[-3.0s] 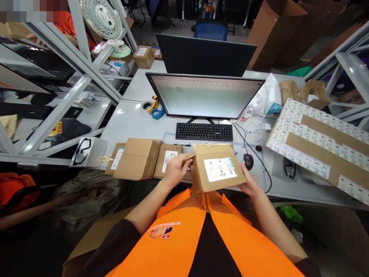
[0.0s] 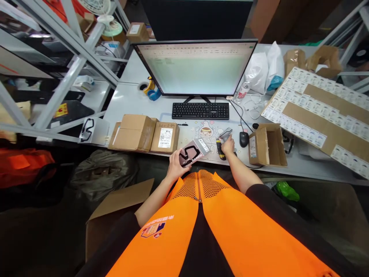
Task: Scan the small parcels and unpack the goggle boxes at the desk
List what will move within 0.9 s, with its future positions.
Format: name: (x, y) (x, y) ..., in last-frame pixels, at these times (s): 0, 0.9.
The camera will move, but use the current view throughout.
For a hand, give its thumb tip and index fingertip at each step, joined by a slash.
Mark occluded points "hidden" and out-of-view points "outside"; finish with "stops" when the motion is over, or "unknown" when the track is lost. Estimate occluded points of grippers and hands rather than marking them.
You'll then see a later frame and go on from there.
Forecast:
clear goggle box: (193, 152) (166, 159)
left hand: (188, 166)/(181, 149) (164, 174)/(155, 155)

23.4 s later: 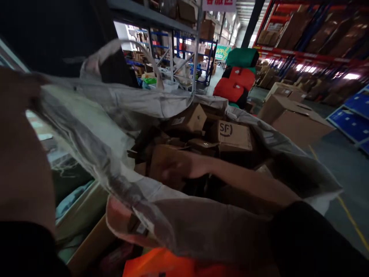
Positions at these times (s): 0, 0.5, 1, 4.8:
large white bulk bag of cardboard: hidden (184, 174) (219, 220) hidden
right hand: (165, 174)/(159, 165) (237, 169)/(234, 163) (320, 236)/(290, 210) outside

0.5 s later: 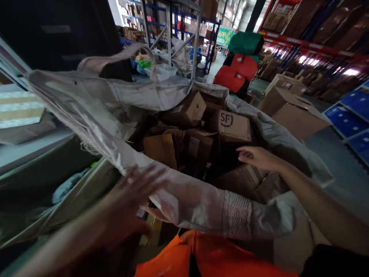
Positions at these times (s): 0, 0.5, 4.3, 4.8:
large white bulk bag of cardboard: (184, 162) (223, 204) hidden hidden
left hand: (164, 185)/(171, 180) outside unknown
right hand: (237, 157)/(234, 151) (313, 216)/(286, 194) outside outside

